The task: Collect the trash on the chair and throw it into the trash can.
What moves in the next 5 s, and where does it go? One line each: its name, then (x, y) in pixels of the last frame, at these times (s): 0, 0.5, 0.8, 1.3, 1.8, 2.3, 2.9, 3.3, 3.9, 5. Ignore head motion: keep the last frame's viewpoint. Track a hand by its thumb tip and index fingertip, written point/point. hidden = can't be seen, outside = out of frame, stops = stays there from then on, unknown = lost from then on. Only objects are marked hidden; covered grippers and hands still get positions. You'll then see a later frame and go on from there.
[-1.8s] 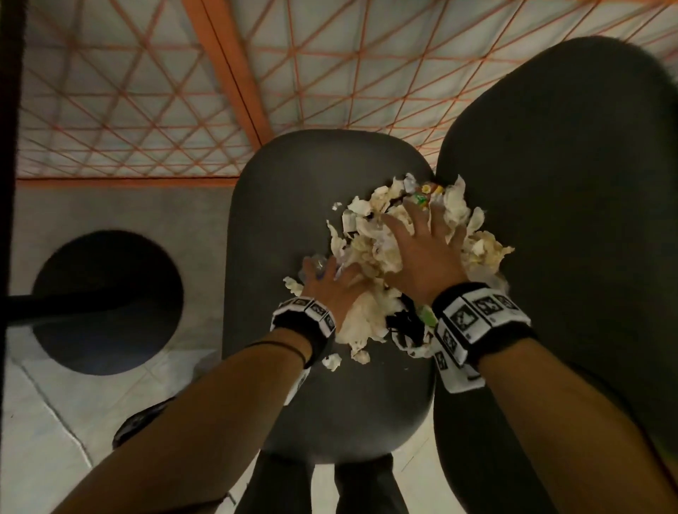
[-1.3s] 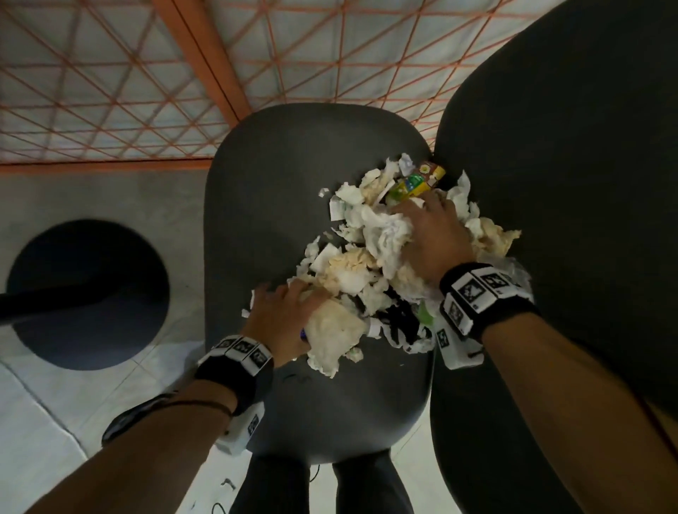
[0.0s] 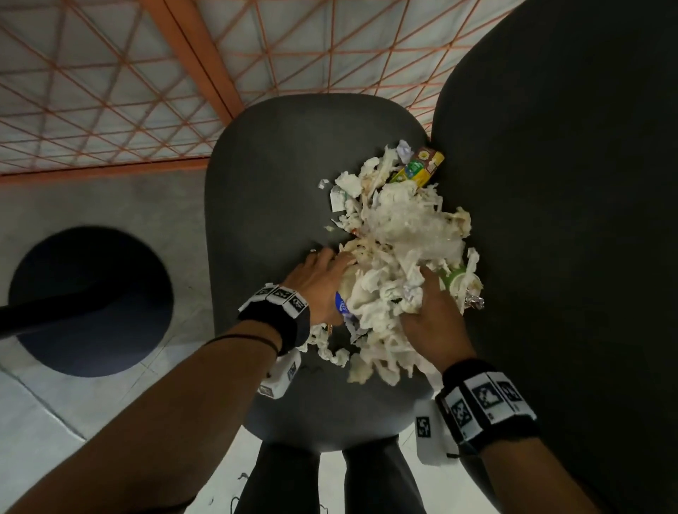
plastic bottle with blue label and beige napkin: (345, 303) (298, 299) (289, 299) (299, 339) (350, 351) (360, 362) outside outside outside (225, 409)
wad of crumpled white tissue and plastic: (387, 297) (364, 286) (375, 278) (387, 314) (396, 318) (415, 323) (401, 375) outside (156, 487) (246, 400)
left hand: (342, 327)/(351, 260) (316, 324)/(293, 287) (309, 324)/(280, 283) (323, 365)/(301, 325) (356, 378)/(322, 315) (382, 388)/(345, 338) outside outside outside (243, 413)/(230, 403)
right hand: (402, 316)/(417, 266) (338, 318)/(375, 277) (362, 296)/(380, 292) (405, 318)/(403, 316) (377, 346)/(409, 313) (397, 336)/(408, 308) (391, 384)/(398, 319) outside (152, 495)/(146, 479) (240, 427)/(245, 411)

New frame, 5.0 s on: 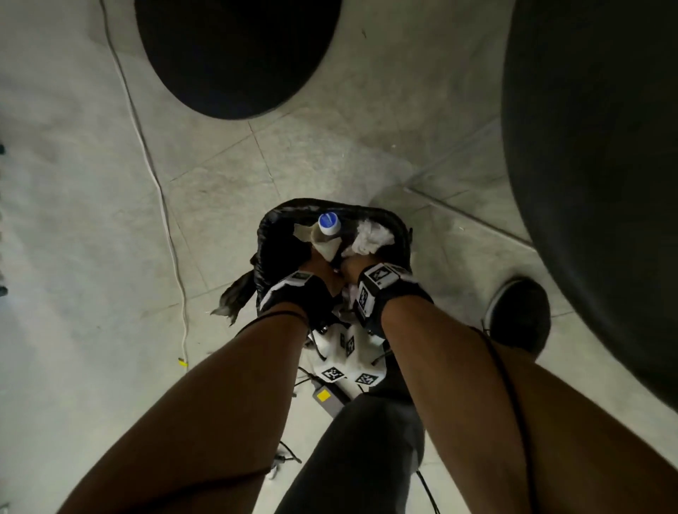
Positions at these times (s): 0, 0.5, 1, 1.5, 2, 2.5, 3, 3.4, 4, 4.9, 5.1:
plastic bottle with blue label and beige napkin: (326, 237) (326, 242) (357, 259) hidden hidden hidden hidden hidden hidden hidden hidden
wad of crumpled white tissue and plastic: (369, 240) (361, 258) (445, 330) hidden hidden hidden hidden hidden hidden hidden hidden
left hand: (347, 258)/(331, 238) (332, 282)/(331, 250) (413, 359)/(445, 318) unknown
right hand: (339, 272)/(351, 258) (347, 259)/(363, 248) (648, 466)/(571, 382) unknown

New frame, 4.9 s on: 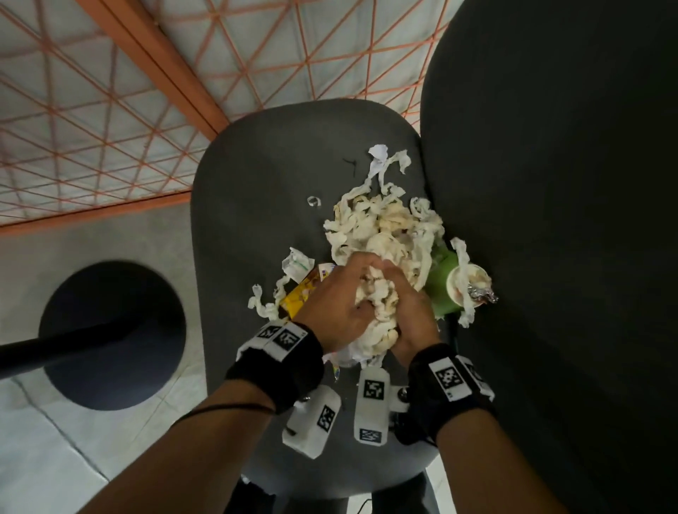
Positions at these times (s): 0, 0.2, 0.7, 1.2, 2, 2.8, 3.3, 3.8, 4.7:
bunch of torn white paper strips: (376, 307) (381, 311) (382, 326) (377, 326) (376, 333) (370, 331) (370, 301) (354, 314) (371, 339)
yellow wrapper with paper scraps: (303, 294) (303, 294) (303, 294) (303, 294) (299, 299) (274, 315) (243, 316) (263, 310) (314, 352)
left hand: (371, 303)/(384, 266) (385, 341)/(389, 270) (363, 327)/(384, 273) (347, 338)/(356, 274) (324, 329)/(325, 282) (332, 352)/(348, 300) (307, 285)/(328, 268) (297, 323)/(274, 291) (333, 377)/(293, 334)
right hand: (381, 262)/(375, 270) (389, 271)/(383, 270) (364, 288)/(367, 279) (363, 312)/(370, 283) (371, 335)/(379, 312) (364, 355)/(375, 322) (364, 313)/(376, 284) (336, 330)/(351, 296) (355, 333)/(362, 323)

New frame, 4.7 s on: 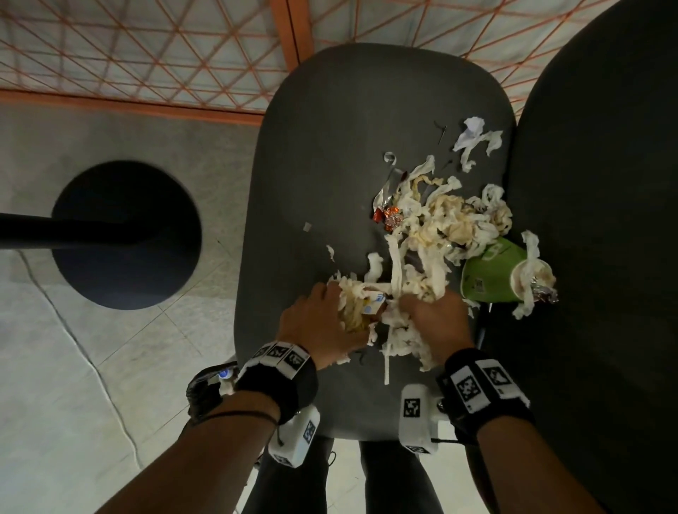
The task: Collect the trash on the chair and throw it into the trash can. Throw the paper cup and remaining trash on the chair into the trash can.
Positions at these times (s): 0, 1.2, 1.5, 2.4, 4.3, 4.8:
bunch of torn white paper strips: (411, 307) (451, 366) (351, 431) (221, 432) (254, 441) hidden
yellow wrapper with paper scraps: (360, 304) (284, 300) (223, 446) (211, 407) hidden hidden
left hand: (371, 332)/(336, 282) (328, 320)/(299, 301) (283, 441)/(254, 423) (228, 422)/(206, 420) unknown
right hand: (400, 297)/(409, 290) (431, 349)/(442, 326) (347, 381)/(355, 328) (218, 406)/(231, 388) unknown

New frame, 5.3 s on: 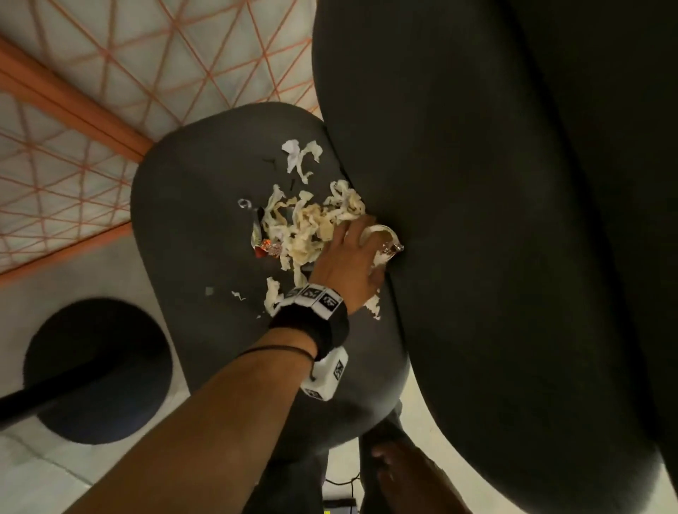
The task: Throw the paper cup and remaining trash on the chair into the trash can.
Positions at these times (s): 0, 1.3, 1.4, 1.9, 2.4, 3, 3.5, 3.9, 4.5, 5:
green paper cup: hidden (310, 197) (313, 202) (308, 232) (285, 231) (305, 238) (305, 252) (297, 239) (300, 251) (298, 261)
clump of stained tissue scraps and foil: (302, 228) (302, 228) (302, 228) (302, 228) (302, 228) (302, 228) (302, 228) (302, 228) (293, 277) (294, 286)

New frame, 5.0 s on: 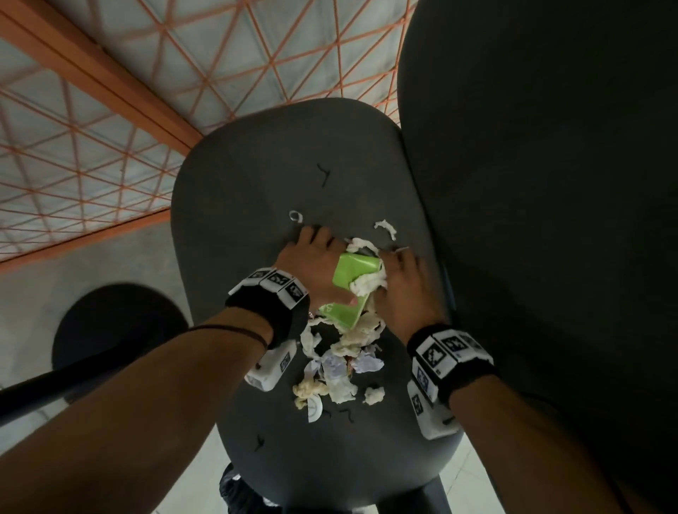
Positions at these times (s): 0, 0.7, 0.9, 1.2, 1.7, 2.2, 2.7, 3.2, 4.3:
green paper cup: (352, 286) (337, 314) (296, 329) (296, 299) (311, 341) (325, 343) (346, 363) (322, 493) (270, 494)
clump of stained tissue scraps and foil: (357, 331) (367, 335) (362, 347) (330, 359) (326, 368) (318, 378) (322, 409) outside outside
left hand: (357, 304)/(342, 246) (346, 326)/(328, 297) (310, 341)/(284, 313) (311, 320)/(280, 257) (320, 342)/(291, 319) (349, 346)/(330, 328) (353, 347)/(353, 330) (325, 464)/(314, 444) (267, 491)/(260, 478)
right hand: (379, 291)/(382, 251) (382, 306)/(384, 309) (396, 324)/(390, 323) (353, 364)/(366, 316) (348, 360)/(354, 316) (344, 349)/(332, 328) (366, 354)/(344, 342) (325, 433)/(309, 428) (267, 479)/(264, 470)

